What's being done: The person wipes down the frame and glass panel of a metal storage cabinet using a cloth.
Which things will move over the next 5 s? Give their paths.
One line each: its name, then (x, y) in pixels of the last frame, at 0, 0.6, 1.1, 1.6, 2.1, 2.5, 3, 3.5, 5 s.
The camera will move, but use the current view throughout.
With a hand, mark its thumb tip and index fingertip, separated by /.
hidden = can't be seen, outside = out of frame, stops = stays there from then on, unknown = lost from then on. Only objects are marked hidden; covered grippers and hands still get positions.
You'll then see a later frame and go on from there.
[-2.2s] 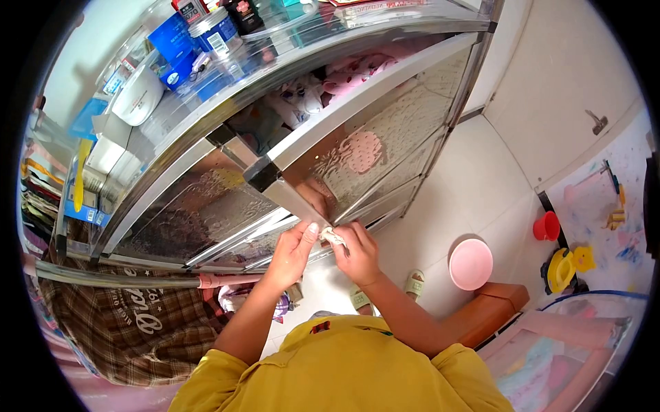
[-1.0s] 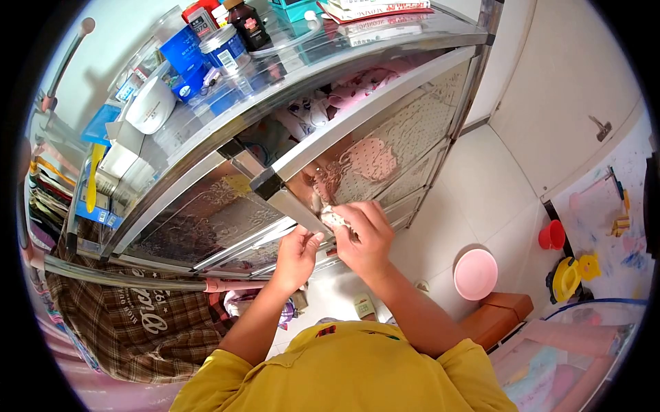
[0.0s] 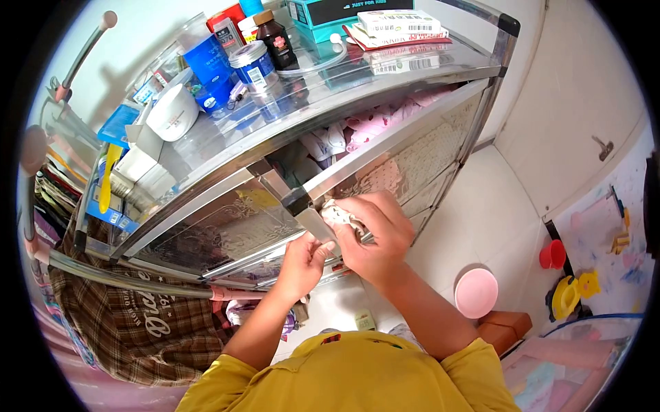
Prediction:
crumpled white cloth: (340, 217) (380, 213) (397, 190) (346, 227) (384, 187) (342, 210) (383, 183) (385, 176) (357, 195)
metal-framed glass cabinet door: (390, 170) (401, 168) (402, 161) (393, 168) (390, 167) stops
left hand: (331, 244)/(331, 235) (325, 238)/(311, 169) (305, 208)/(334, 174) (295, 209)/(333, 187) (285, 201)/(318, 182) (276, 201)/(312, 181) (276, 202)/(308, 179) (280, 199)/(310, 177) (272, 200)/(312, 181)
right hand: (344, 219)/(341, 205) (372, 210)/(382, 197) (384, 189)/(402, 175) (328, 227)/(345, 208) (373, 187)/(395, 177) (335, 224)/(348, 207) (386, 186)/(412, 175) (372, 188)/(390, 172) (348, 205)/(358, 188)

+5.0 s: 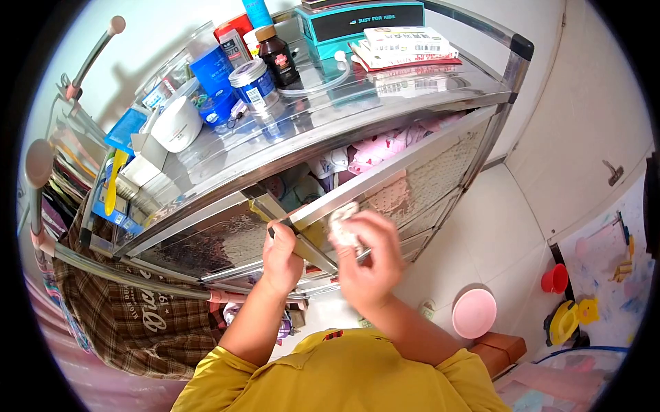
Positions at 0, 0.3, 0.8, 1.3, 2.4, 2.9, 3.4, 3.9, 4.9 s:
crumpled white cloth: (345, 227) (375, 216) (367, 224) (318, 237) (362, 221) (395, 204) (372, 218) (317, 242) (336, 234)
right hand: (337, 234)/(346, 221) (366, 227)/(382, 208) (357, 235)/(362, 218) (324, 244)/(322, 231) (359, 224)/(367, 208) (390, 208)/(401, 193) (365, 230)/(371, 215) (327, 251)/(325, 232) (348, 240)/(350, 224)

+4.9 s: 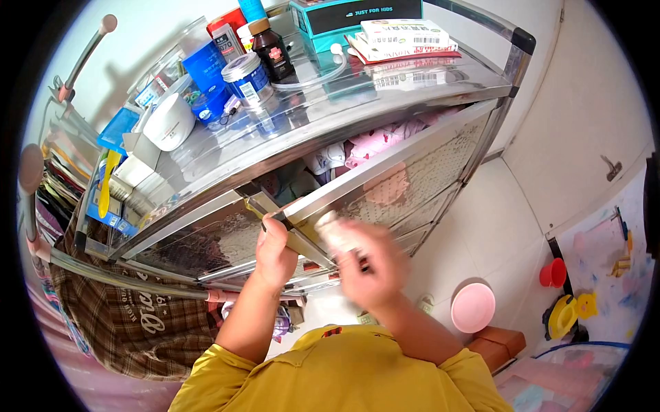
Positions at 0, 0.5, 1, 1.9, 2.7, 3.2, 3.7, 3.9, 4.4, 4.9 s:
crumpled white cloth: (334, 233) (342, 220) (358, 212) (374, 208) (361, 216) (320, 236) (384, 201) (360, 211) (315, 233) (319, 232)
left hand: (247, 221)/(306, 201) (249, 222)/(306, 200) (262, 223)/(306, 196) (252, 221)/(303, 200) (266, 225)/(311, 199) (260, 223)/(308, 200) stops
right hand: (347, 239)/(348, 222) (345, 229)/(347, 211) (357, 217)/(368, 201) (367, 215)/(387, 192) (348, 223)/(363, 201) (321, 242)/(325, 219) (373, 205)/(392, 184) (352, 216)/(363, 196) (320, 238)/(319, 218) (319, 240)/(322, 213)

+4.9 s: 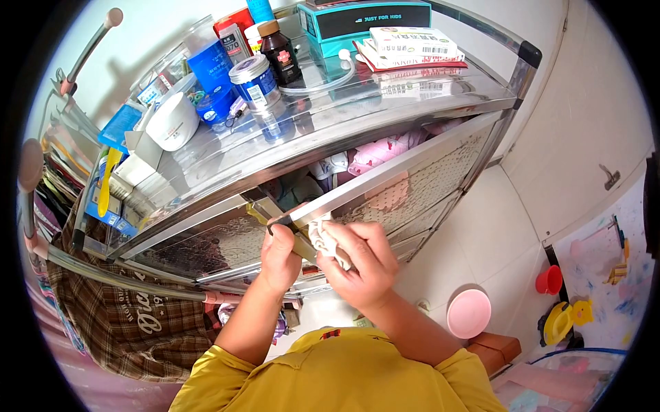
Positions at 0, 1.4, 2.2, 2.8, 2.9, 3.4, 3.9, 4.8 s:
crumpled white cloth: (325, 239) (324, 253) hidden hidden hidden hidden (316, 246) (321, 245)
right hand: (325, 246)/(330, 221) (328, 257)/(323, 239) (344, 241)/(346, 223) (380, 213)/(391, 193) (368, 220)/(378, 199) (321, 250)/(325, 231) (326, 252)/(320, 234) (328, 252)/(325, 234)

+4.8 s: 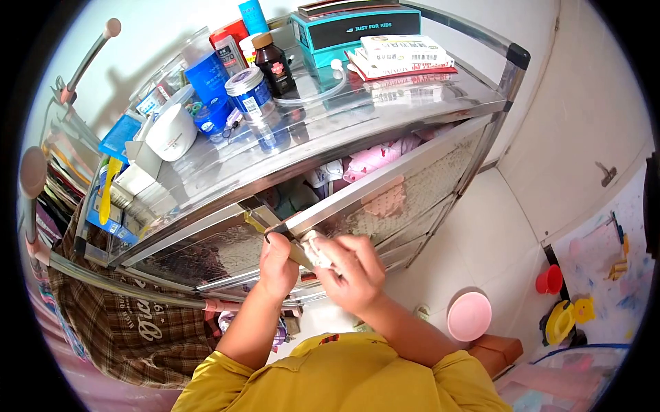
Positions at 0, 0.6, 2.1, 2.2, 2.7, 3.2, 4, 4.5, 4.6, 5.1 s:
crumpled white cloth: (317, 250) hidden (329, 255) (340, 230) (330, 255) (327, 265) (381, 228) (408, 240) (408, 235) (372, 243)
metal-framed glass cabinet door: (381, 201) (381, 200) (383, 201) (382, 201) (382, 202) (384, 202) (387, 205) (403, 206) (403, 206) (407, 202)
left hand: (263, 235)/(303, 212) (259, 239)/(311, 214) (255, 243)/(312, 219) (256, 241)/(311, 215) (256, 244)/(311, 218) (252, 249)/(313, 224) (257, 259)/(308, 226) (330, 236)/(331, 211) (349, 216)/(354, 190) (349, 214)/(352, 195)
right hand: (324, 258)/(319, 240) (334, 247)/(339, 230) (326, 259)/(329, 240) (344, 241)/(349, 222) (331, 258)/(332, 243) (325, 268)/(327, 248) (377, 230)/(388, 210) (403, 245)/(414, 219) (406, 245)/(415, 220) (362, 239)/(372, 225)

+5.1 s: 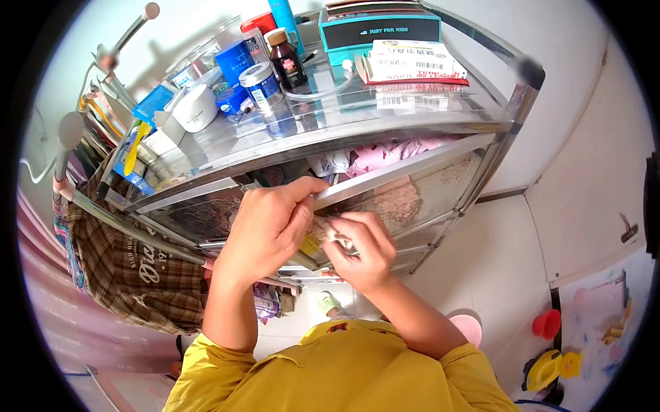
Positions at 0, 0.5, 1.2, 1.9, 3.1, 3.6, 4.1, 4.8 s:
crumpled white cloth: (334, 236) (339, 238) (366, 220) (381, 214) (385, 221) (387, 214) (389, 208) (389, 215)
left hand: (308, 204)/(318, 189) (312, 217)/(321, 194) (292, 226)/(319, 193) (295, 224)/(322, 188) (302, 222)/(330, 187) (299, 222)/(332, 184) (295, 226)/(334, 186) (306, 222)/(341, 183)
right hand: (328, 231)/(334, 219) (329, 235)/(340, 230) (359, 220)/(372, 209) (376, 213)/(389, 205) (381, 221)/(394, 215) (377, 214)/(394, 206) (382, 201)/(396, 203) (383, 214)/(401, 211)

